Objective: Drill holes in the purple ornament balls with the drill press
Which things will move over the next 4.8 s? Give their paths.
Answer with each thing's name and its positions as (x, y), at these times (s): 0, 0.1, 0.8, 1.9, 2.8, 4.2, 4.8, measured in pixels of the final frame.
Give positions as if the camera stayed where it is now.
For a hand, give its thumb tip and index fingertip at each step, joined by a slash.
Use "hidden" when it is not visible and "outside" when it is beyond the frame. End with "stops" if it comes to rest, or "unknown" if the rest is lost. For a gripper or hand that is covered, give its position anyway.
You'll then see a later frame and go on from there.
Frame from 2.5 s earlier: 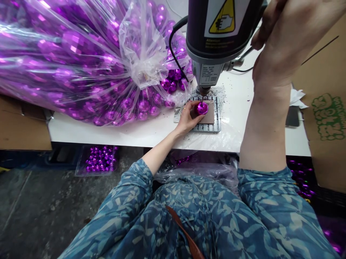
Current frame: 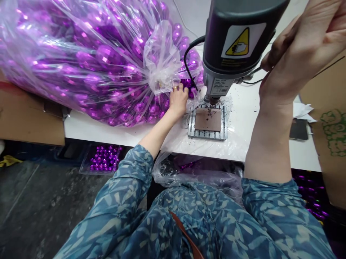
drill press feed lever: (255, 70) (256, 70) (255, 71) (253, 77) (250, 82) (256, 69) (255, 69)
purple ornament ball: hidden hidden (198, 110) (210, 116) (209, 115) hidden hidden
purple ornament ball: hidden hidden hidden hidden hidden (190, 94) (196, 113)
left hand: (188, 91)/(189, 93) (185, 86)/(184, 89) (194, 105)/(197, 102) (212, 123)/(208, 111) (213, 123)/(208, 111) (193, 97)/(188, 89) (196, 108)/(190, 107)
right hand: outside/(300, 23) outside/(301, 24) outside/(297, 21) (313, 30)/(271, 50) (269, 91)/(268, 103) outside/(306, 14) outside/(304, 24)

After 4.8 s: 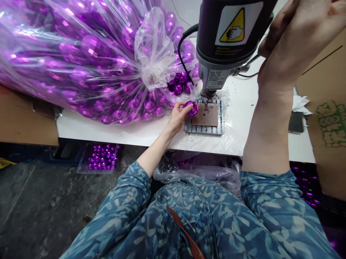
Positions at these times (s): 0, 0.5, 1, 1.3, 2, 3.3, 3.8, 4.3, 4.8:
purple ornament ball: (191, 108) (200, 108) (204, 109) (204, 108) (207, 111) (204, 116) (201, 171) hidden hidden
left hand: (193, 103)/(186, 103) (202, 110)/(194, 105) (205, 112)/(198, 104) (205, 111)/(198, 105) (209, 117)/(204, 106) (208, 123)/(202, 113) (182, 88)/(183, 87) (186, 90)/(183, 81) (190, 87)/(181, 80)

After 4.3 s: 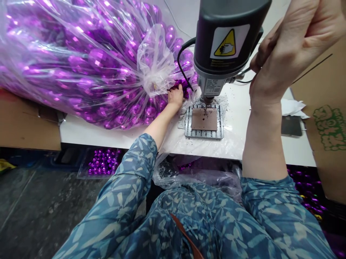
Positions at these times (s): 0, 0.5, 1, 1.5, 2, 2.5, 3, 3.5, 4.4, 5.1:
drill press feed lever: (246, 70) (246, 71) (245, 72) (245, 72) (246, 73) (243, 77) (241, 80) (241, 80) (245, 72) (245, 72)
purple ornament ball: hidden (182, 92) (189, 106) (198, 111) (203, 115) (205, 115) (205, 115) (205, 115) (189, 174) hidden
purple ornament ball: hidden hidden hidden (183, 99) (183, 99) (183, 99) (183, 99) (183, 99) (183, 99) (191, 102)
left hand: (186, 96)/(183, 87) (189, 93)/(181, 86) (186, 97)/(187, 103) (198, 111)/(194, 108) (206, 120)/(199, 110) (209, 122)/(203, 112) (209, 122)/(203, 112) (209, 121)/(203, 112) (196, 115)/(196, 115) (189, 94)/(189, 95)
right hand: outside/(284, 31) outside/(284, 31) outside/(282, 27) (309, 2)/(283, 32) outside/(283, 33) (297, 35)/(262, 49) (279, 72)/(259, 89) (267, 87)/(260, 99) outside/(285, 29) outside/(282, 35)

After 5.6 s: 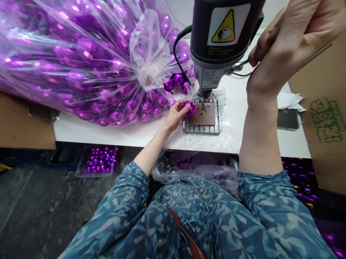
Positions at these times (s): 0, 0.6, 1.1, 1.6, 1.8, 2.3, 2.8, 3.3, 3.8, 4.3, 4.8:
drill press feed lever: (244, 63) (245, 63) (245, 63) (241, 69) (241, 71) (240, 72) (244, 61) stops
purple ornament ball: (190, 108) (198, 110) (203, 110) (203, 110) (204, 110) (203, 110) (199, 130) hidden hidden hidden hidden
purple ornament ball: hidden hidden hidden hidden hidden hidden hidden hidden (181, 88) (197, 106) (201, 108)
left hand: (190, 104)/(189, 102) (203, 116)/(196, 105) (208, 116)/(202, 105) (208, 116)/(202, 106) (208, 116)/(201, 105) (207, 116)/(201, 106) (206, 139)/(201, 127) (186, 84)/(187, 82) (185, 88)/(180, 83) (199, 109)/(192, 101) (204, 115)/(199, 103)
right hand: outside/(278, 24) outside/(281, 17) outside/(280, 16) (283, 49)/(261, 73) (277, 60)/(265, 84) (263, 82)/(253, 95) outside/(297, 5) outside/(286, 12) outside/(284, 10) outside/(281, 15) outside/(277, 10)

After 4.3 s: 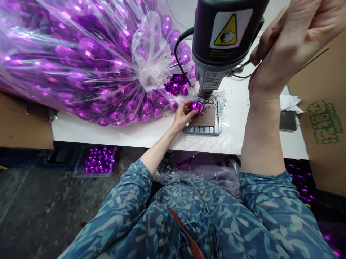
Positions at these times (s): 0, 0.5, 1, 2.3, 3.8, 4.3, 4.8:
drill press feed lever: (245, 64) (246, 64) (245, 66) (241, 71) (246, 60) (246, 61) hidden
purple ornament ball: (197, 107) (201, 109) (203, 111) (204, 110) hidden hidden hidden
purple ornament ball: hidden hidden hidden hidden (193, 106) (198, 109) (203, 111)
left hand: (199, 110)/(192, 102) (204, 116)/(199, 104) (208, 116)/(201, 107) (207, 116)/(201, 107) (192, 105)/(190, 102) (199, 113)/(195, 105) (206, 117)/(201, 106)
right hand: outside/(281, 20) outside/(277, 15) outside/(278, 35) (285, 40)/(266, 76) outside/(292, 12) outside/(300, 12) unknown

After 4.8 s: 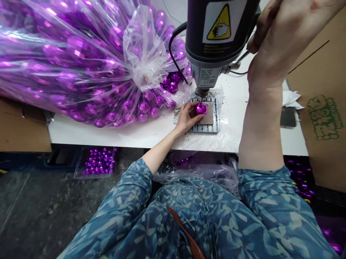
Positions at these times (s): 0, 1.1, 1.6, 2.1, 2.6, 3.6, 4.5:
drill press feed lever: hidden (238, 69) (237, 67) (243, 55) (242, 55) (243, 58) (238, 69)
purple ornament ball: (201, 109) (201, 108) (201, 109) (193, 164) hidden hidden hidden
left hand: (204, 116)/(198, 104) (204, 115)/(199, 105) (204, 115)/(199, 104) (199, 146)/(198, 138) (181, 87)/(183, 83) (199, 113)/(194, 102) (204, 116)/(199, 104)

